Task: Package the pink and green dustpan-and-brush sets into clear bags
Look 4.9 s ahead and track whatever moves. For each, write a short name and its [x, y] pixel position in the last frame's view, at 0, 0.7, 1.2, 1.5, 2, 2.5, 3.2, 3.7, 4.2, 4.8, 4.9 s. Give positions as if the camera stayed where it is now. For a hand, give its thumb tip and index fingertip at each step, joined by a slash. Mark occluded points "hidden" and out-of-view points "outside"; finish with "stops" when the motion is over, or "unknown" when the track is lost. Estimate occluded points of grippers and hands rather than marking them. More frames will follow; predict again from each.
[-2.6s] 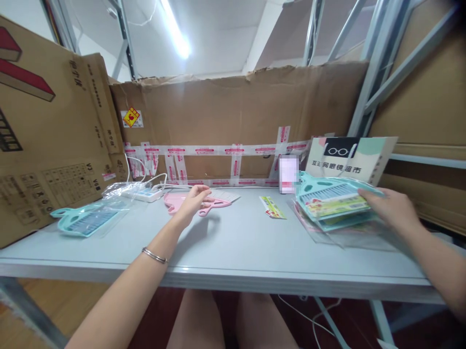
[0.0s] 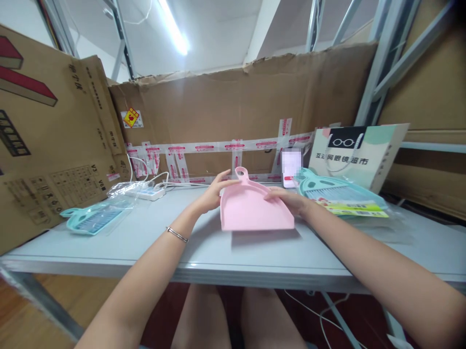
pink dustpan: [255, 206] [259, 188] [244, 196] [226, 211] [226, 215] [228, 216] [230, 219] [230, 219] [230, 218] [229, 211] [229, 211]
pink brush with white bristles: hidden [213, 189] [218, 206] [221, 204] [225, 209] [227, 210] [229, 212] [229, 212] [230, 212] [230, 207] [230, 207]
left hand: [232, 200]/[236, 190] [198, 191]/[199, 190] [214, 171]/[210, 172] [218, 169]/[216, 170] [226, 182]/[227, 185] [228, 184]/[226, 189] [228, 187]/[227, 189] [228, 188]/[226, 188] [228, 194]/[229, 189] [225, 191]/[225, 190] [225, 192]/[224, 196]
right hand: [264, 198]/[256, 194] [271, 182]/[272, 180] [249, 188]/[247, 184] [229, 188]/[223, 189] [227, 193]/[223, 192] [222, 186]/[228, 195] [227, 190]/[226, 193] [226, 190]/[227, 193] [235, 181]/[234, 186] [263, 210]/[273, 188] [264, 210]/[272, 193]

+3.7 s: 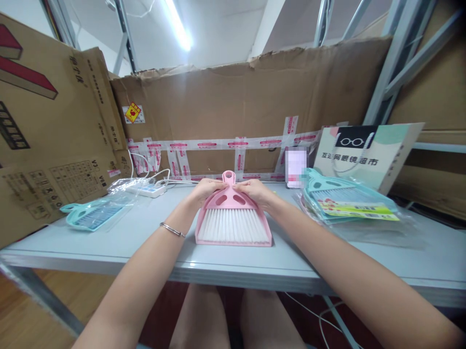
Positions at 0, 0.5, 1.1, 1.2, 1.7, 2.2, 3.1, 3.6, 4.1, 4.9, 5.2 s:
pink dustpan: [233, 218] [233, 217] [232, 210] [232, 210] [226, 203] [228, 187] [228, 187] [228, 181] [234, 182] [234, 189] [233, 187]
pink brush with white bristles: [232, 211] [232, 211] [232, 205] [232, 205] [224, 199] [225, 183] [225, 181] [225, 176] [230, 177] [229, 184] [229, 182]
green and yellow label card: hidden hidden [273, 201] [274, 202] [268, 188] [241, 187] [237, 183] [236, 179] [243, 181] stops
clear plastic bag: [129, 188] [129, 188] [129, 188] [129, 188] [129, 188] [129, 188] [129, 188] [129, 188] [129, 188] [127, 190] [140, 174]
left hand: [231, 186]/[229, 187] [231, 192]/[232, 187] [228, 189]/[228, 188] [228, 190]/[227, 194] [221, 184]/[221, 188] [221, 178]/[225, 179] [222, 177]/[225, 180] [222, 171]/[218, 176] [238, 188]/[233, 174] [137, 203]/[130, 199] [142, 183]/[142, 185]
right hand: [229, 188]/[230, 191] [238, 179]/[237, 185] [266, 209]/[277, 188] [267, 210]/[276, 193] [263, 188]/[272, 169] [238, 186]/[244, 178] [239, 184]/[243, 178] [236, 187]/[238, 177] [243, 181]/[247, 179] [242, 186]/[244, 181] [241, 185]/[244, 180]

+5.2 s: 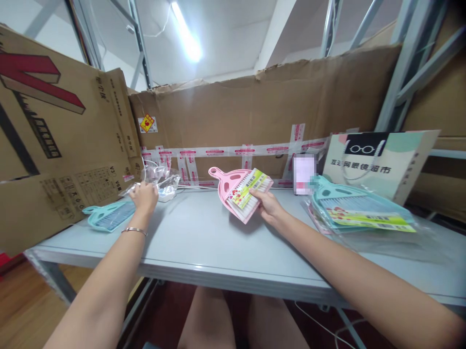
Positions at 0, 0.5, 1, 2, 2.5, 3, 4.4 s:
pink dustpan: [240, 193] [240, 198] [241, 194] [245, 187] [243, 186] [238, 203] [240, 210]
pink brush with white bristles: [236, 188] [235, 194] [237, 189] [240, 182] [240, 180] [237, 198] [240, 204]
green and yellow label card: [249, 189] [248, 194] [249, 191] [250, 191] [247, 192] [239, 203] [242, 210]
clear plastic bag: [154, 180] [220, 181] [227, 181] [232, 180] [237, 182] [237, 201] [239, 201]
left hand: [155, 188]/[154, 190] [208, 183]/[212, 181] [228, 190]/[230, 190] [210, 178]/[200, 172] [238, 197]/[231, 191] [227, 198]/[225, 200] [219, 221]/[222, 218]
right hand: [248, 191]/[251, 187] [248, 196]/[248, 190] [248, 194]/[249, 189] [250, 195]/[254, 187] [248, 193]/[253, 187] [251, 196]/[252, 193] [268, 232]/[263, 220]

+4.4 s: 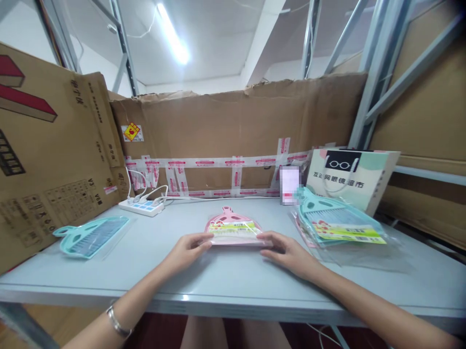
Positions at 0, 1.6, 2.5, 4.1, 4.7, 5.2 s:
pink dustpan: [233, 230] hidden [233, 198] [243, 202] [230, 205] [226, 205]
pink brush with white bristles: [232, 223] hidden [231, 194] [240, 200] [227, 205] [225, 205]
green and yellow label card: [234, 230] hidden [235, 202] [251, 206] [243, 209] [257, 213]
clear plastic bag: [233, 227] hidden [233, 191] [142, 192] [157, 185] [157, 185]

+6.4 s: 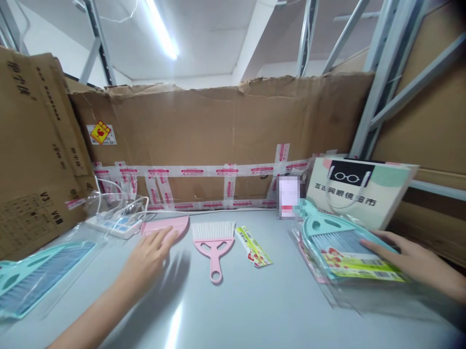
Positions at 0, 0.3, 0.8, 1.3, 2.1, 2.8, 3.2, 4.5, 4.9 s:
pink brush with white bristles: [214, 243] [224, 239] [219, 247] stops
mint green dustpan: [342, 247] [343, 249] [258, 221] [231, 211] [249, 215] [212, 239] [192, 232] [169, 229] [169, 228]
mint green brush with blue bristles: [333, 236] [333, 238] [253, 211] [229, 208] [245, 212] [211, 231] [197, 222] [227, 239] [227, 239]
green and yellow label card: [360, 266] [360, 268] [265, 235] [272, 251] stops
clear plastic bag: [352, 259] [354, 261] [263, 230] [233, 209] [115, 205] [113, 218] stops
mint green dustpan: hidden hidden [344, 247] [344, 247] [344, 247] [344, 247] [344, 247] [334, 249] [336, 250]
green and yellow label card: hidden hidden [354, 254] [354, 254] [354, 254] [354, 254] [354, 254] [341, 257] [346, 261]
clear plastic bag: hidden hidden [353, 255] [353, 255] [353, 255] [353, 255] [353, 255] [342, 262] [345, 264]
left hand: [166, 250]/[179, 237] [233, 269]/[238, 248] [224, 198]/[224, 197] [215, 200]/[209, 203] [112, 207]/[95, 202] [196, 233]/[191, 211] [188, 227]/[179, 198] [155, 230]/[167, 229] [154, 232]/[164, 234]
right hand: [361, 239]/[368, 235] [357, 232]/[371, 237] [273, 196]/[278, 201] [253, 213]/[256, 214] [264, 213]/[271, 215] [215, 232]/[209, 213] [204, 222]/[203, 202] [341, 231]/[348, 228] [351, 224]/[353, 225]

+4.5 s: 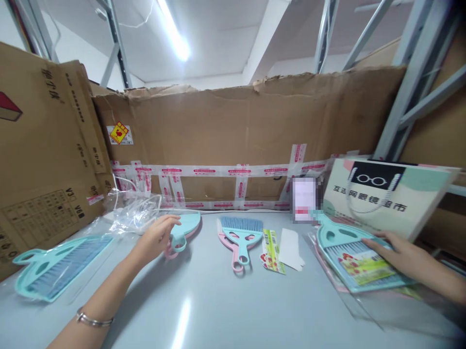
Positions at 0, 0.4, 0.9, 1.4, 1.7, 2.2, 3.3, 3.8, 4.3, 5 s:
mint green dustpan: [357, 257] [359, 258] [254, 234] [246, 222] [278, 214] [320, 187] [180, 217] [190, 222] [190, 224] [183, 226]
mint green brush with blue bristles: [347, 246] [351, 247] [249, 224] [240, 214] [270, 209] [312, 185] [246, 209] [249, 231] stops
green and yellow label card: [366, 267] [372, 271] [267, 247] [259, 222] [287, 213] [311, 250] stops
clear plastic bag: [366, 271] [371, 275] [265, 250] [250, 225] [198, 191] [146, 204] [132, 211] stops
bagged pink dustpan and brush set: [329, 271] [329, 271] [329, 271] [329, 271] [329, 271] [329, 271] [329, 271] [329, 271] [347, 256] [300, 199]
left hand: [170, 227]/[181, 227] [170, 229]/[179, 232] [241, 216]/[238, 220] [231, 214]/[221, 220] [180, 190]/[173, 197] [151, 195]/[133, 185] [182, 208]/[171, 201] [168, 237]/[183, 222] [178, 224]/[190, 221] [227, 218]/[231, 210]
right hand: [364, 238]/[373, 236] [377, 231]/[380, 232] [264, 200]/[266, 201] [261, 226]/[263, 223] [289, 214]/[290, 211] [330, 197]/[335, 194] [255, 219]/[239, 219] [322, 226]/[317, 222] [354, 238]/[373, 247] [318, 186]/[326, 184]

